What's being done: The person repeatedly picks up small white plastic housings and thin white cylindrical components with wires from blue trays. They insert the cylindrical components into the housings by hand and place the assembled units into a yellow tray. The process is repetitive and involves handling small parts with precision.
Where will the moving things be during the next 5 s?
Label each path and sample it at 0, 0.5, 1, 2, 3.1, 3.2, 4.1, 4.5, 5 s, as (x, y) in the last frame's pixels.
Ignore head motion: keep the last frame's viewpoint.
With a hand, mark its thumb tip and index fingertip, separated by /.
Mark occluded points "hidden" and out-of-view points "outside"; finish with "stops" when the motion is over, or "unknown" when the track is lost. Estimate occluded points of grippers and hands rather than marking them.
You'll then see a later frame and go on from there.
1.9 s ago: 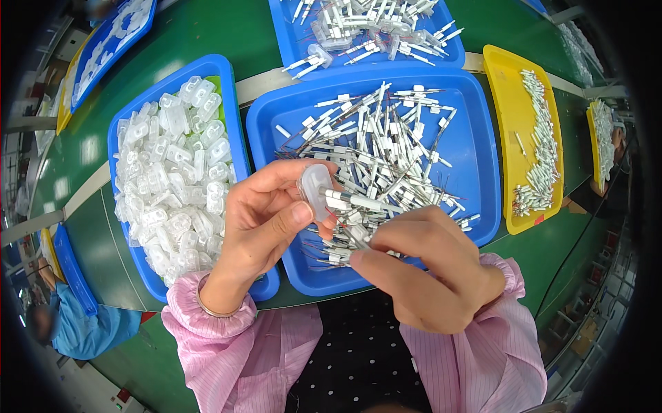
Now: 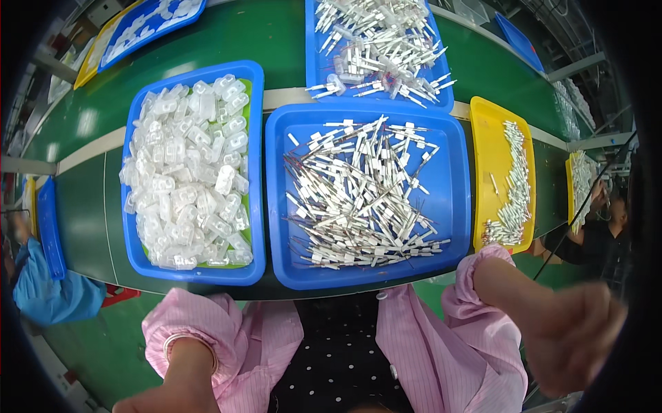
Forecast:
translucent plastic housing: hidden hidden hidden (321, 152) (338, 164) (337, 164) (339, 170) (340, 165) (343, 178)
white wired cylindrical component: hidden hidden hidden (399, 186) (414, 194) (413, 193) (379, 190) (379, 183) (369, 184)

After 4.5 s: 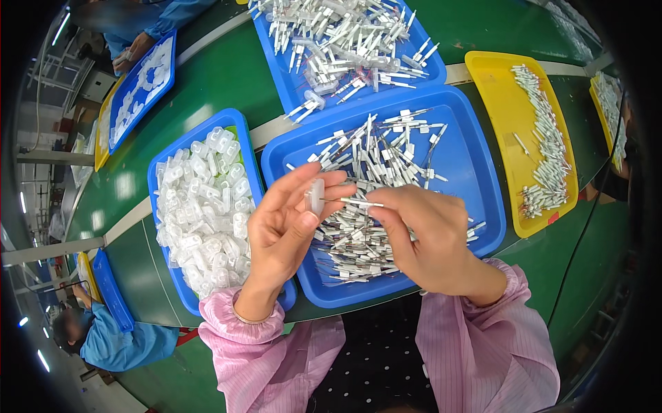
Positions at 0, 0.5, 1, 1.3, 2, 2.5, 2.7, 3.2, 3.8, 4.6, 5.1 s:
translucent plastic housing: (317, 197) (326, 206) (331, 218) (329, 223) (319, 191) (321, 199) (320, 199) (320, 200) (323, 206) (330, 203) (362, 68)
white wired cylindrical component: (362, 202) (354, 205) (347, 217) (343, 226) (341, 193) (342, 197) (344, 197) (349, 193) (356, 202) (369, 198) hidden
white wired cylindrical component: hidden hidden hidden hidden hidden (406, 198) (401, 195) (390, 226) (374, 225) (375, 216) hidden
left hand: (313, 210)/(319, 165) (321, 222)/(327, 190) (332, 235)/(328, 208) (331, 246)/(323, 217) (313, 200)/(312, 160) (318, 213)/(325, 182) (315, 213)/(321, 181) (318, 217)/(322, 183) (325, 222)/(327, 188) (333, 223)/(325, 197) (227, 196)/(222, 195)
right hand: (378, 215)/(375, 199) (374, 207)/(369, 197) (372, 222)/(371, 219) (364, 238)/(358, 224) (524, 131)/(524, 124) (401, 208)/(402, 196) (396, 203)/(397, 192) (380, 231)/(392, 218) (367, 228)/(365, 212) (357, 218)/(353, 208) (376, 53)/(383, 53)

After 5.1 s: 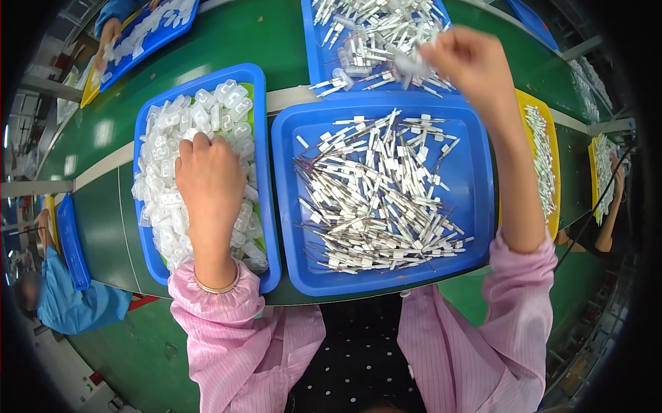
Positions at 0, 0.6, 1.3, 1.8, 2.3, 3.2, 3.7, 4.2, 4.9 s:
translucent plastic housing: hidden (247, 128) (287, 128) (336, 163) (335, 170) (343, 189) (348, 189) (347, 193) (356, 203)
white wired cylindrical component: hidden hidden (364, 155) (373, 168) (402, 176) (399, 203) (382, 187) (368, 195) (374, 207)
left hand: (224, 156)/(220, 153) (247, 131)/(242, 120) (264, 128)/(286, 120) (323, 168)/(341, 132) (313, 174)/(337, 132) (328, 196)/(357, 158) (343, 210)/(350, 163) (346, 208)/(352, 182) (354, 215)/(358, 190)
right hand: (427, 55)/(432, 57) (363, 159)/(349, 150) (379, 162)/(377, 155) (385, 161)/(369, 150) (410, 174)/(406, 169) (422, 218)/(419, 199) (398, 189)/(392, 173) (383, 201)/(388, 197) (381, 222)/(392, 213)

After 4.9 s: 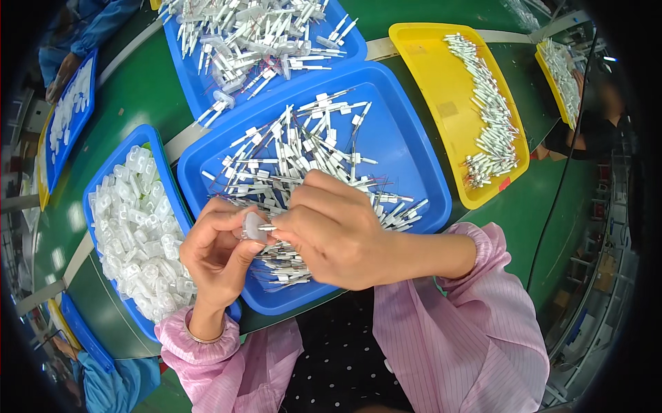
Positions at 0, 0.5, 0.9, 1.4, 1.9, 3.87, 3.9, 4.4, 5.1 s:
translucent plastic housing: (254, 228) (238, 204) (233, 207) (235, 205) (230, 211) (238, 221) (238, 221) (241, 215) hidden
white wired cylindrical component: (268, 227) (259, 199) (260, 201) (249, 192) (251, 200) (276, 216) (276, 216) (279, 212) hidden
white wired cylindrical component: hidden hidden hidden (400, 107) (315, 216) (286, 217) (286, 216) (291, 230) hidden
left hand: (259, 239)/(250, 215) (232, 214)/(239, 194) (226, 218)/(234, 198) (220, 215)/(234, 186) (222, 224)/(234, 188) (240, 238)/(232, 209) (240, 238)/(232, 211) (249, 239)/(236, 209) (137, 189)/(129, 190)
right hand: (284, 238)/(286, 228) (484, 101)/(482, 80) (467, 99)/(465, 90) (431, 101)/(426, 95) (343, 211)/(336, 199) (273, 227)/(271, 219) (272, 228)/(272, 220) (270, 229)/(271, 222) outside

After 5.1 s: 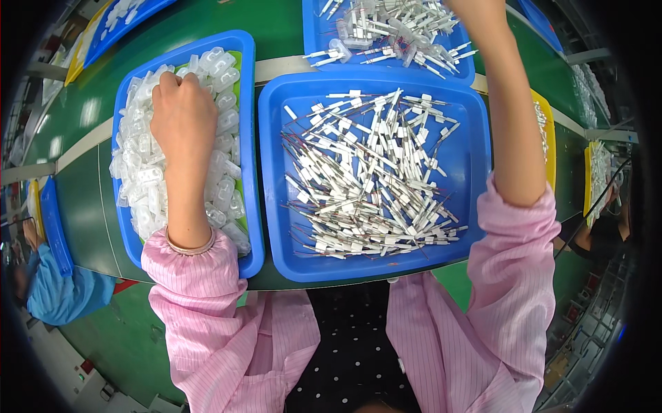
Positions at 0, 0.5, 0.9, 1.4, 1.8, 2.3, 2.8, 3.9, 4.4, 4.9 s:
translucent plastic housing: hidden (263, 91) (345, 167) (347, 174) (343, 177) (351, 183) (358, 183) (342, 163) (346, 158) (345, 165)
white wired cylindrical component: hidden (359, 95) (371, 201) (421, 197) (413, 186) (430, 201) (377, 186) (379, 168) (375, 165) (386, 175)
white wired cylindrical component: hidden hidden hidden hidden hidden hidden hidden hidden (439, 200) (427, 211)
left hand: (201, 89)/(190, 86) (245, 86)/(265, 75) (339, 182)/(354, 137) (336, 180)/(361, 142) (335, 184)/(361, 141) (341, 198)/(369, 163) (352, 201)/(366, 160) (339, 176)/(345, 145) (334, 174)/(356, 138) (340, 184)/(354, 144)
right hand: outside (368, 108)/(371, 106) (380, 220)/(371, 195) (410, 201)/(410, 193) (424, 185)/(414, 190) (421, 201)/(417, 207) (393, 192)/(389, 181) (529, 143)/(530, 142) (441, 203)/(440, 192) (422, 219)/(436, 208)

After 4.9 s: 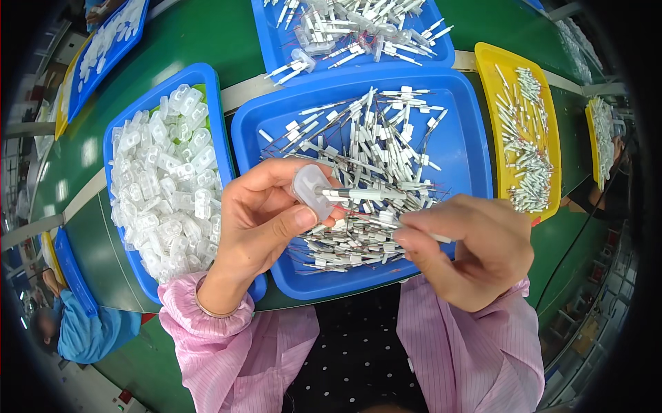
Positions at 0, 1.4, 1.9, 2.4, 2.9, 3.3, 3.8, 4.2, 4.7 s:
translucent plastic housing: (313, 192) (314, 183) (319, 183) (355, 123) hidden hidden hidden hidden hidden
white wired cylindrical component: (358, 194) (365, 176) (371, 185) (398, 91) hidden hidden hidden hidden hidden
white wired cylindrical component: (405, 227) (375, 190) (376, 204) (414, 109) hidden hidden hidden hidden hidden
translucent plastic housing: hidden hidden hidden hidden hidden (199, 129) (330, 194) (297, 196) (307, 204)
white wired cylindrical component: hidden hidden hidden hidden hidden (319, 151) (337, 208) (393, 191) (404, 223)
left hand: (312, 213)/(320, 167) (317, 210)/(312, 166) (326, 214)/(315, 170) (205, 124)/(193, 107) (179, 136)/(178, 137) (194, 134)/(202, 114) (313, 203)/(321, 151) (276, 210)/(300, 152) (307, 222)/(312, 163)
right hand: (402, 235)/(414, 224) (354, 201)/(349, 184) (345, 210)/(346, 193) (387, 122)/(392, 128) outside (331, 150)/(337, 149) (355, 203)/(341, 194) (391, 201)/(402, 184) (404, 229)/(411, 214)

